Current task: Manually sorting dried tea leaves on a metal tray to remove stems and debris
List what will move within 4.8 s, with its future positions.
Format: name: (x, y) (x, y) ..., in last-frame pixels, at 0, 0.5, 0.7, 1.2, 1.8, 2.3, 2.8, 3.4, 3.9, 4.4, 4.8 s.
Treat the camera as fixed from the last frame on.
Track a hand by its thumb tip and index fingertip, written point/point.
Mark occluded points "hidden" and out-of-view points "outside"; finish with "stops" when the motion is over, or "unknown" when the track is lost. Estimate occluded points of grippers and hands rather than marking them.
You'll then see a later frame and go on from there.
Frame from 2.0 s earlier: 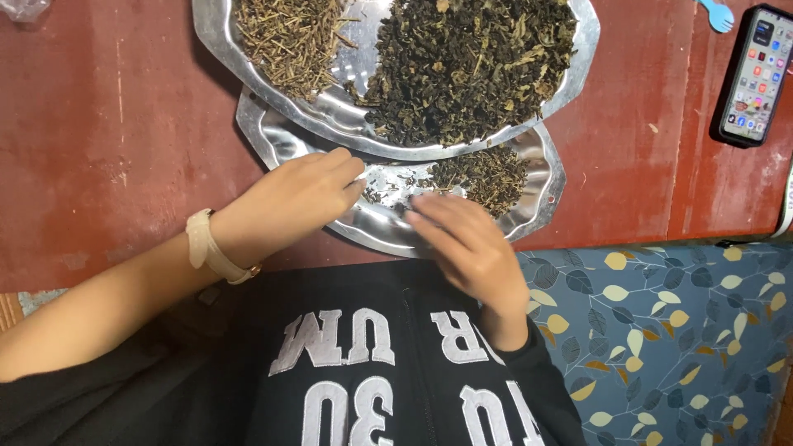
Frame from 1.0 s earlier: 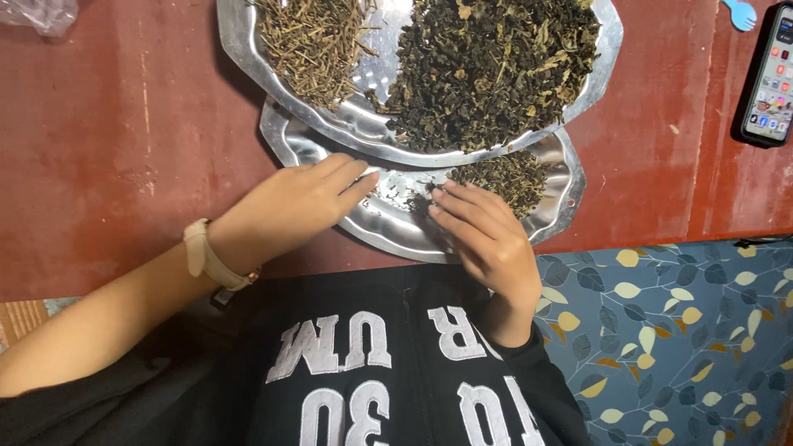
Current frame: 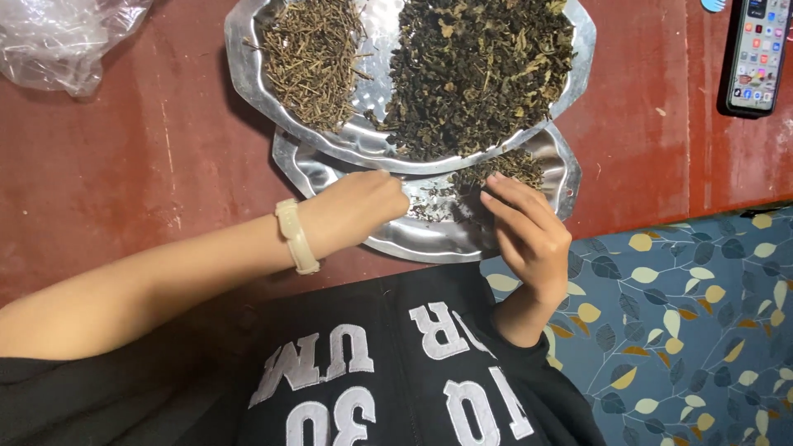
small pile of tea leaf fragments: (496, 176) (494, 186) (501, 188) (501, 188) (501, 188) (501, 188) (501, 188) (514, 184) (489, 192) (521, 184) (512, 178)
pinch of tea stems: (405, 188) (346, 126) (309, 63) hidden hidden hidden hidden hidden hidden hidden hidden
left hand: (373, 205)/(378, 216) (330, 124)/(343, 128) (294, 59)/(310, 52) (376, 77)/(379, 66) (355, 209)/(367, 207) (377, 206)/(382, 207) (320, 139)/(341, 147) (417, 162)/(413, 173) (431, 237)/(437, 186) (486, 235)/(503, 177) (428, 245)/(431, 213)
right hand: (495, 210)/(481, 194) (536, 221)/(519, 207) (548, 221)/(531, 209) (563, 216)/(547, 204) (550, 210)/(539, 202) (550, 213)/(537, 201) (418, 248)/(399, 204) (395, 217)/(400, 151) (488, 233)/(486, 187) (529, 232)/(528, 205) (488, 231)/(480, 208)

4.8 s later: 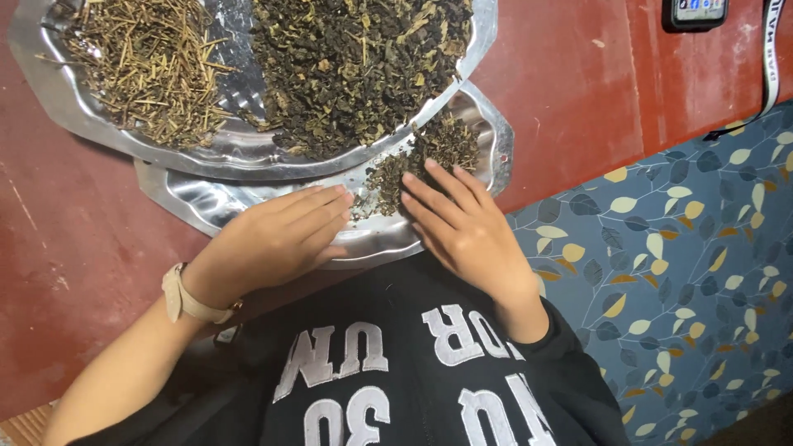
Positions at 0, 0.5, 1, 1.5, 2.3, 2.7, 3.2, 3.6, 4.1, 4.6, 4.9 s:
left hand: (351, 249)/(347, 212) (335, 245)/(327, 197) (285, 239)/(273, 196) (287, 235)/(265, 197) (311, 264)/(281, 200) (312, 282)/(295, 205) (303, 272)/(282, 206) (313, 260)/(285, 196) (301, 249)/(239, 213) (303, 251)/(247, 221) (305, 239)/(246, 209)
right hand: (415, 219)/(400, 197) (385, 241)/(373, 219) (413, 246)/(401, 221) (408, 245)/(392, 225) (389, 229)/(372, 211) (368, 237)/(350, 221) (353, 209)/(328, 193) (351, 235)/(332, 223) (363, 206)/(304, 190) (355, 214)/(300, 192) (386, 203)/(330, 182)

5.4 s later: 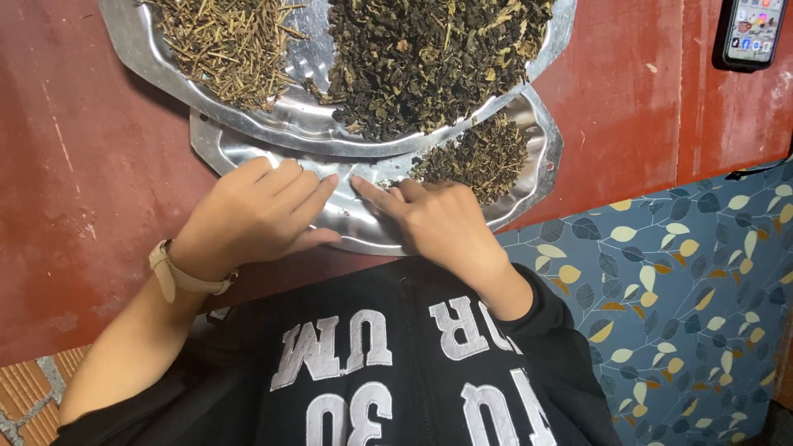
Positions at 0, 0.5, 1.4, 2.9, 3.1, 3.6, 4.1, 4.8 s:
left hand: (349, 235)/(327, 178) (356, 237)/(322, 183) (361, 247)/(347, 184) (358, 242)/(346, 177) (363, 235)/(344, 166) (364, 257)/(358, 186) (362, 256)/(355, 183) (368, 259)/(360, 183)
right hand: (402, 206)/(359, 180) (439, 214)/(406, 188) (431, 202)/(402, 195) (422, 200)/(388, 183) (432, 201)/(397, 191) (423, 209)/(391, 210) (418, 198)/(387, 191) (411, 202)/(385, 201)

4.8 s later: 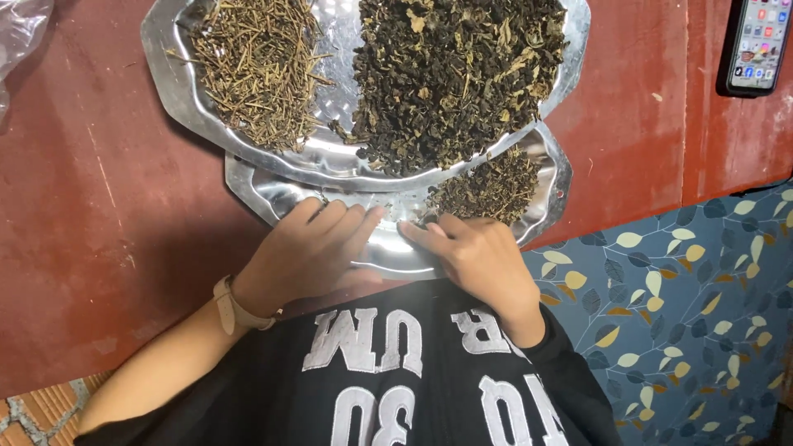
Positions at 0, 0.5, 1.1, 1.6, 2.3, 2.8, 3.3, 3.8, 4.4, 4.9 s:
left hand: (387, 288)/(379, 216) (378, 275)/(369, 210) (376, 272)/(348, 223) (377, 280)/(355, 226) (376, 274)/(366, 221) (377, 282)/(353, 228) (378, 283)/(340, 233) (380, 289)/(357, 236) (382, 288)/(354, 239) (379, 272)/(353, 237)
right hand: (428, 235)/(402, 232) (425, 230)/(395, 222) (435, 216)/(407, 208) (415, 229)/(395, 229) (403, 234)/(388, 234) (403, 221)/(394, 218) (498, 222)/(464, 217) (470, 235)/(442, 230) (449, 235)/(422, 217) (446, 235)/(417, 222)

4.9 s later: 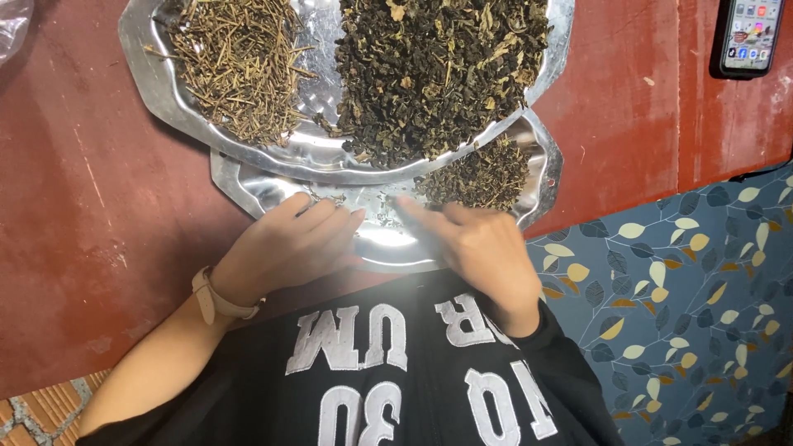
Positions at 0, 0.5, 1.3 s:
right hand: (432, 223)/(403, 211) (409, 227)/(399, 226) (393, 218)/(371, 202)

